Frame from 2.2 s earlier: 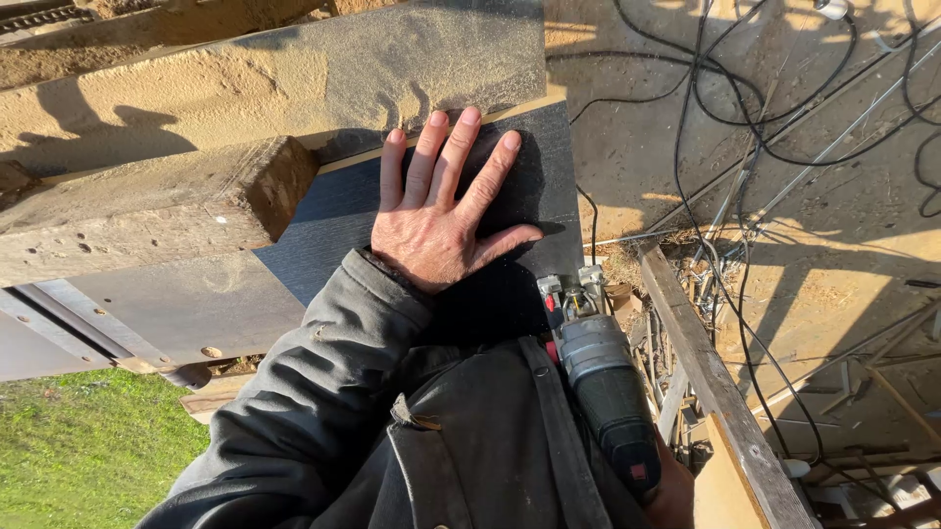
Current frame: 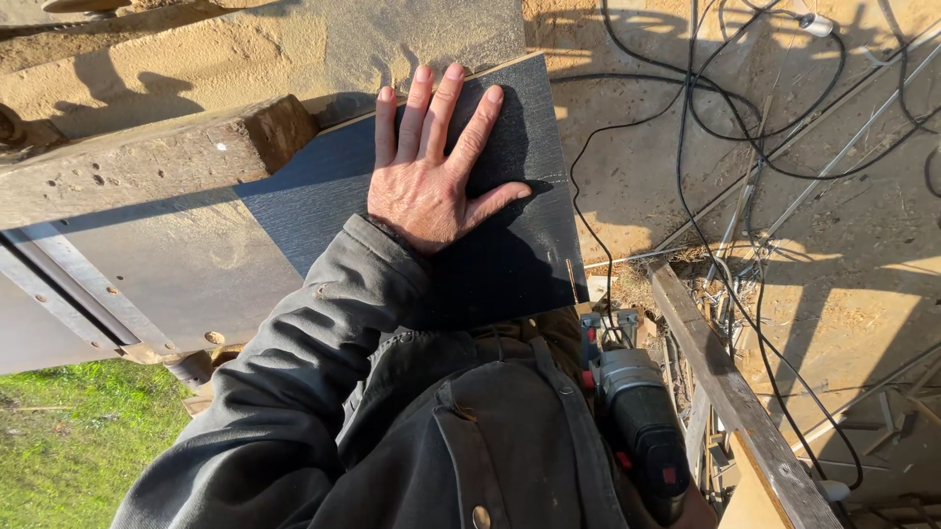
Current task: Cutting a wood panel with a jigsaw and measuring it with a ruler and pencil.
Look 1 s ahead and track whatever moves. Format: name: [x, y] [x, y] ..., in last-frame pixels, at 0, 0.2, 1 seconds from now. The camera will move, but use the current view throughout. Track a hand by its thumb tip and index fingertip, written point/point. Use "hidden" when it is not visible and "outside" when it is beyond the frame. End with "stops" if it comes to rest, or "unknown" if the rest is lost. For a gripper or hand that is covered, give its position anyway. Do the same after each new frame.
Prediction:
grey and red corded jigsaw: hidden [689, 410] [741, 326]
left hand: [526, 197]/[495, 94] [508, 214]/[477, 136] [400, 268]/[313, 290]

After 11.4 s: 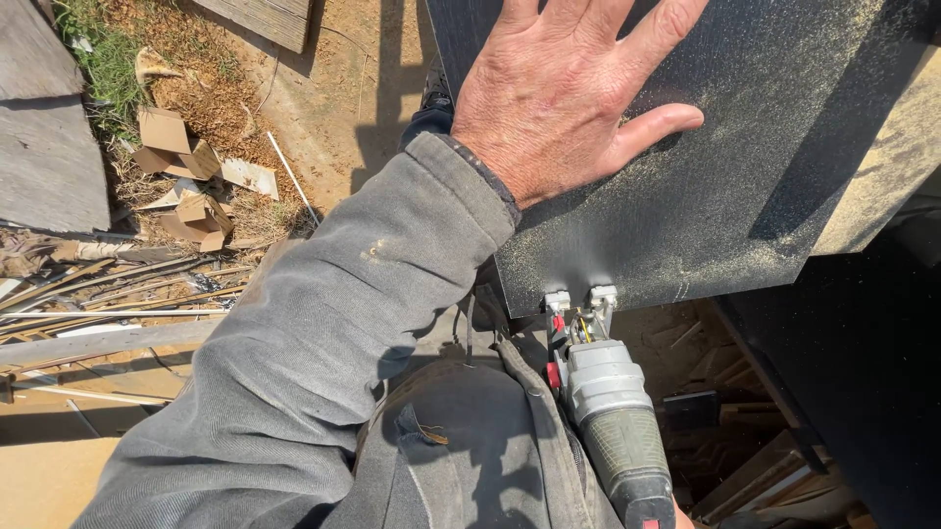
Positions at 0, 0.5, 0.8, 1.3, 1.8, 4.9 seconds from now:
dark square wood panel: [669, 110] [687, 136] [698, 152] [668, 185] [663, 194] outside
grey and red corded jigsaw: hidden hidden hidden [677, 482] outside hidden

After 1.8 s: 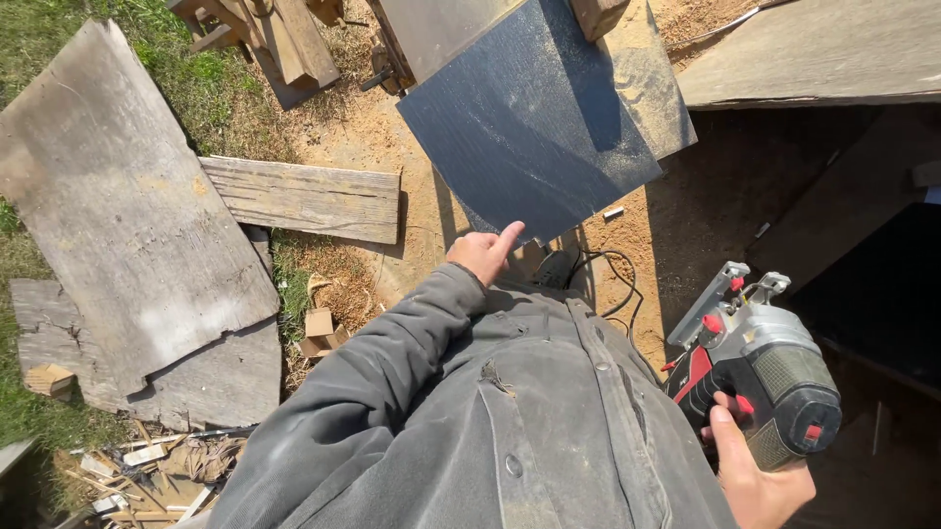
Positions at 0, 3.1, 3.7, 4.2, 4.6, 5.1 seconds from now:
dark square wood panel: [529, 121] outside outside outside outside outside
right hand: [720, 409]/[729, 400] outside outside outside outside outside

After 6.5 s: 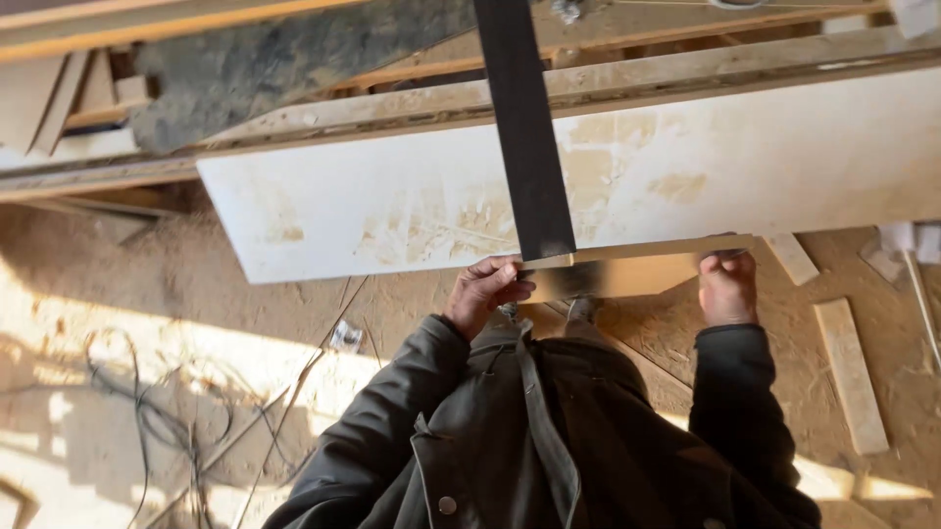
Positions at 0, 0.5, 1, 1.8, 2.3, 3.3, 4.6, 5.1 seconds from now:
dark square wood panel: [632, 272] [651, 246] [658, 243] stops
right hand: [708, 256]/[719, 253] [722, 227]/[737, 228] [733, 230]/[740, 228] [738, 239]/[740, 228] [733, 238]/[740, 230] [737, 235]/[746, 233] [737, 234]/[740, 223] [735, 231]/[743, 222]

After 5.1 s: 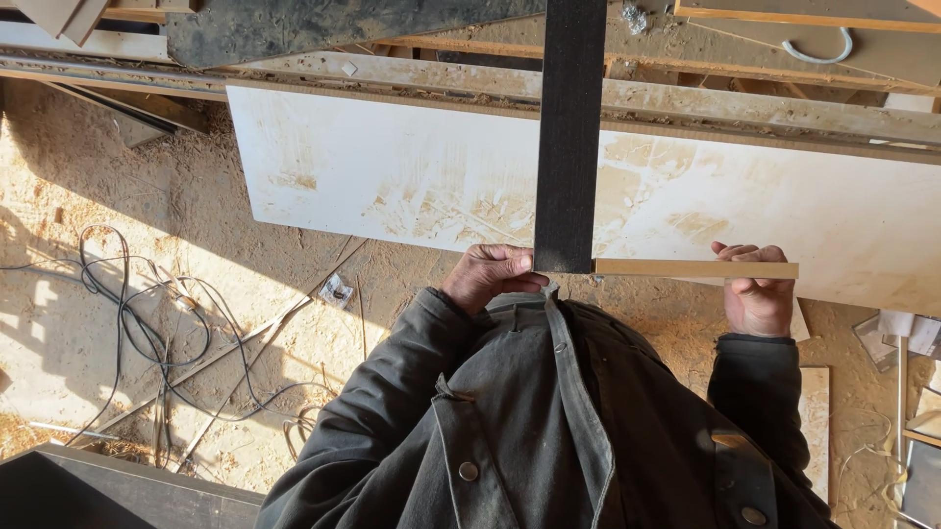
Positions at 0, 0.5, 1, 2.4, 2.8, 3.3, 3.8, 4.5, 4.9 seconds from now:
dark square wood panel: [665, 269] [664, 269] [666, 270] [666, 269] [665, 270] [659, 289] [583, 342] [296, 404] [242, 421]
left hand: [525, 259]/[534, 259] [525, 258]/[534, 258] [527, 258]/[539, 258] [529, 259]/[539, 256] [528, 259]/[539, 257] [526, 286]/[540, 280] [452, 362]/[467, 345] [219, 458]/[221, 444] [206, 463]/[234, 442]
right hand: [739, 277]/[749, 270] [739, 278]/[747, 269] [742, 279]/[751, 271] [742, 280]/[750, 273] [743, 281]/[747, 271] [739, 291]/[741, 280] [662, 332]/[659, 315] [324, 334]/[327, 330] [195, 361]/[218, 367]

